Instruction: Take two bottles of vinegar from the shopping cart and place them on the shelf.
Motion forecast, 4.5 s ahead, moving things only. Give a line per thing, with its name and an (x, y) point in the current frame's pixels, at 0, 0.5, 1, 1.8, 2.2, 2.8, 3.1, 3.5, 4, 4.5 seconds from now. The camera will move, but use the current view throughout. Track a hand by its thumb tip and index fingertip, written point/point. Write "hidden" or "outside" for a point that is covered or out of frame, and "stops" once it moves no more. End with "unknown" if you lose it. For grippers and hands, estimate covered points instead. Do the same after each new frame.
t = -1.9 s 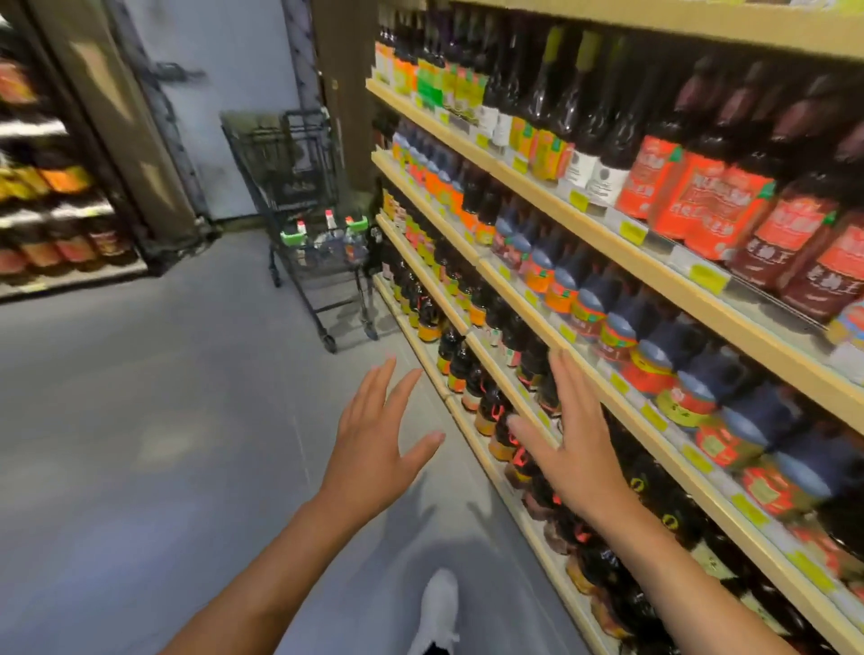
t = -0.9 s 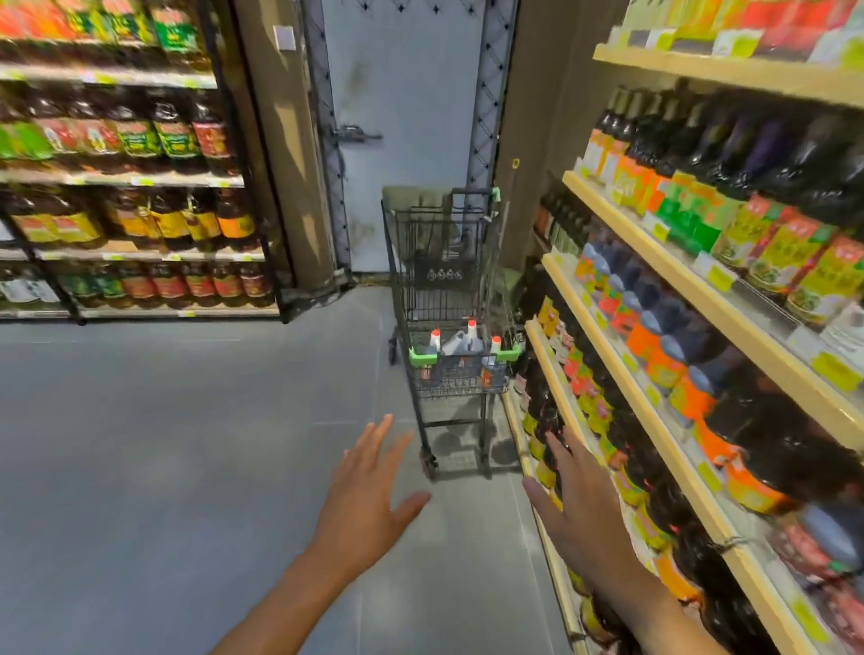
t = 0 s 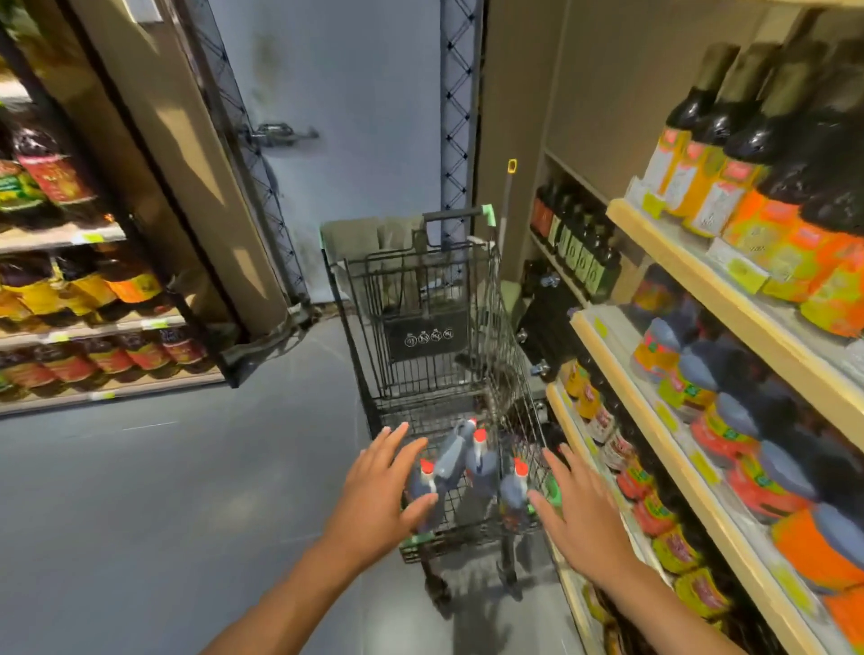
vinegar jug with orange-red label: (482, 462) (482, 462) (480, 460) (474, 417) (454, 420) (435, 409) (440, 395) (461, 365) (465, 355) (485, 332)
vinegar jug with yellow circle on red label: (516, 492) (516, 492) (516, 492) (516, 492) (517, 495) (515, 519) (502, 473) (522, 396) (522, 374) (536, 395)
left hand: (434, 489)/(422, 432) (442, 413)/(445, 382) (430, 410)/(441, 394) (467, 374)/(475, 381) (469, 360)/(474, 387) (448, 370)/(451, 383) (450, 345)/(456, 372) (456, 303)/(478, 348) (459, 295)/(485, 342) (473, 278)/(489, 309)
right hand: (533, 486)/(547, 446) (499, 445)/(518, 440) (475, 434)/(493, 433) (500, 352)/(501, 360) (511, 413)/(508, 422) (509, 470)/(513, 471) (510, 411)/(509, 417) (527, 295)/(521, 319) (500, 290)/(518, 283) (497, 314)/(507, 321)

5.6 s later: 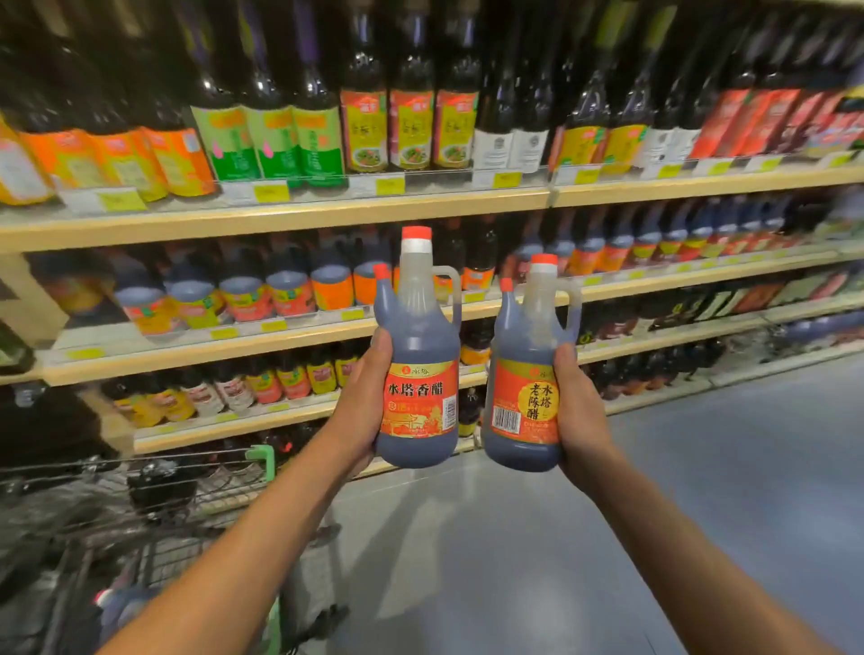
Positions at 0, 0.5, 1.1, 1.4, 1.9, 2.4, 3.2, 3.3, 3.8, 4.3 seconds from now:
vinegar jug with orange-red label: (417, 367) (722, 365) outside outside outside outside outside outside outside outside
vinegar jug with yellow circle on red label: (528, 378) outside outside outside outside outside outside outside outside outside
left hand: (396, 327)/(423, 338) (731, 319)/(720, 345) outside outside outside outside outside outside outside outside
right hand: (549, 346)/(518, 351) outside outside outside outside outside outside outside outside outside

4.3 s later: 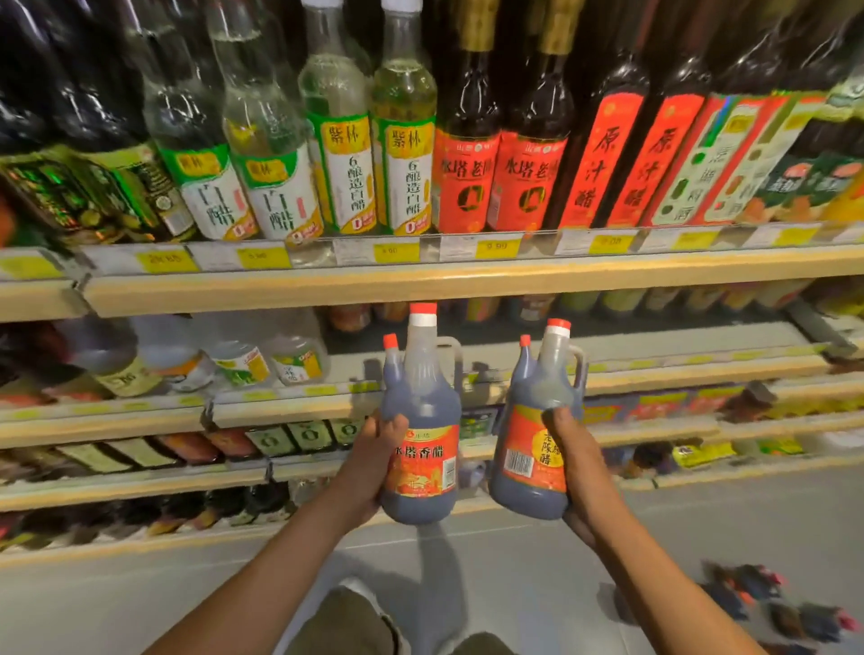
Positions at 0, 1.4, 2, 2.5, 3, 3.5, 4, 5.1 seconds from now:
vinegar jug with orange-red label: (421, 432) (302, 454) (348, 433) (358, 371) (357, 338) (358, 340) (345, 345) (345, 345)
vinegar jug with yellow circle on red label: (539, 435) (430, 335) (426, 334) (426, 334) (426, 334) (426, 334) (426, 334) (397, 340)
left hand: (429, 413)/(423, 402) (281, 434)/(304, 416) (332, 398)/(362, 399) (328, 352)/(349, 359) (317, 385)/(320, 368) (292, 397)/(295, 342) (299, 402)/(296, 346) (303, 405)/(300, 346)
right hand: (541, 411)/(525, 407) (423, 346)/(449, 354) (389, 412)/(395, 393) (345, 367)/(357, 356) (353, 363)/(365, 355) (355, 363)/(377, 348) (377, 369)/(384, 341) (393, 344)/(400, 345)

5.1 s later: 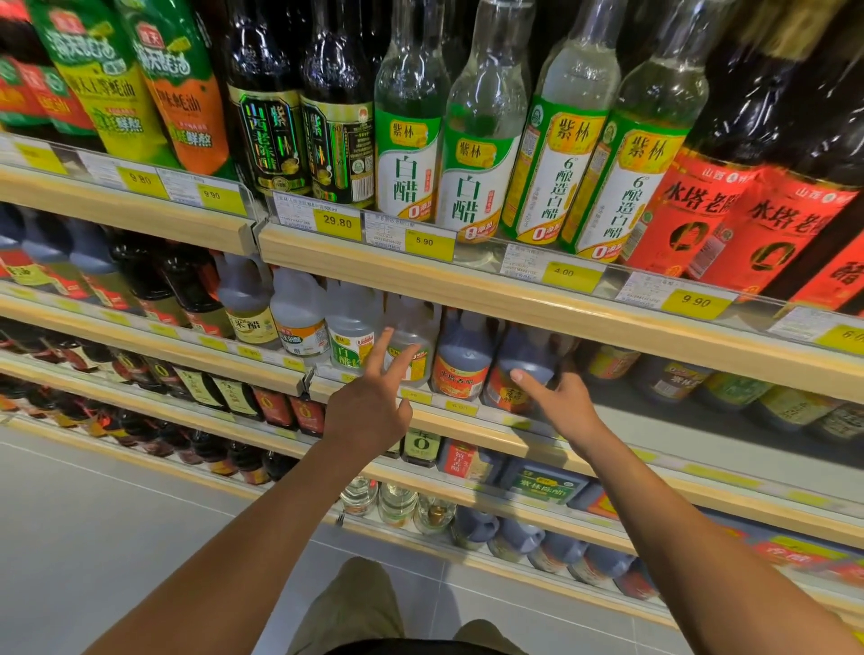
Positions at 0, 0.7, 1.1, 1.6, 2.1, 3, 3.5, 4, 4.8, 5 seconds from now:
left hand: (402, 404)/(419, 344) (384, 433)/(383, 361) (174, 442)/(151, 363) outside outside outside outside outside outside outside
right hand: (513, 373)/(519, 376) (516, 412)/(552, 356) (270, 417)/(308, 341) outside outside outside outside outside outside outside

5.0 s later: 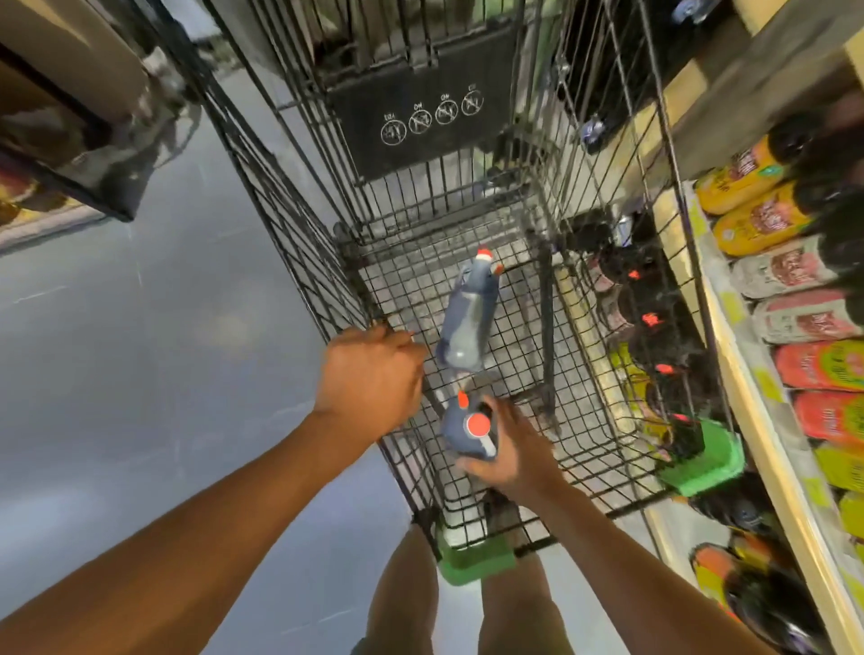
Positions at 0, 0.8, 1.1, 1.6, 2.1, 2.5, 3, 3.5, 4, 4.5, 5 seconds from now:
vinegar jug with red and cream label: (468, 427) (468, 426) (471, 394) (481, 300) (366, 192) (361, 196) (369, 205) (366, 191) outside hidden hidden
vinegar jug with red and yellow label: (470, 315) (470, 315) (470, 315) (470, 315) (470, 315) (475, 311) (523, 305) (521, 242) outside hidden hidden
left hand: (400, 376)/(401, 380) (412, 364)/(405, 372) (414, 365)/(409, 369) (463, 303)/(459, 258) (386, 200)/(357, 173) (378, 195)/(353, 177) (382, 199)/(367, 189) (382, 178)/(362, 168) unknown
right hand: (455, 465)/(479, 404) (461, 465)/(471, 384) (453, 424)/(468, 363) (493, 314)/(475, 270) (457, 298)/(506, 290) (473, 329)/(527, 305) (489, 303)/(532, 295) (492, 241)/(522, 228) unknown

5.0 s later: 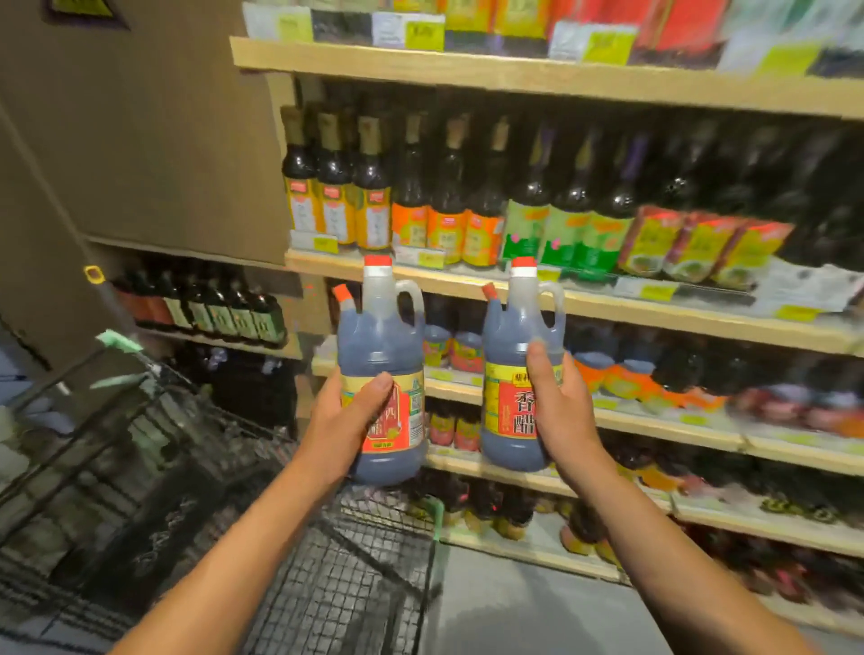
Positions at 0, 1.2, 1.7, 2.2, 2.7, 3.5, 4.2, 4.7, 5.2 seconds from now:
vinegar jug with red and cream label: (382, 386) outside outside outside outside outside outside outside outside
vinegar jug with red and yellow label: (521, 378) outside hidden hidden hidden hidden outside outside outside
left hand: (388, 382)/(384, 363) outside outside outside outside outside outside outside outside
right hand: (532, 343)/(522, 339) outside unknown

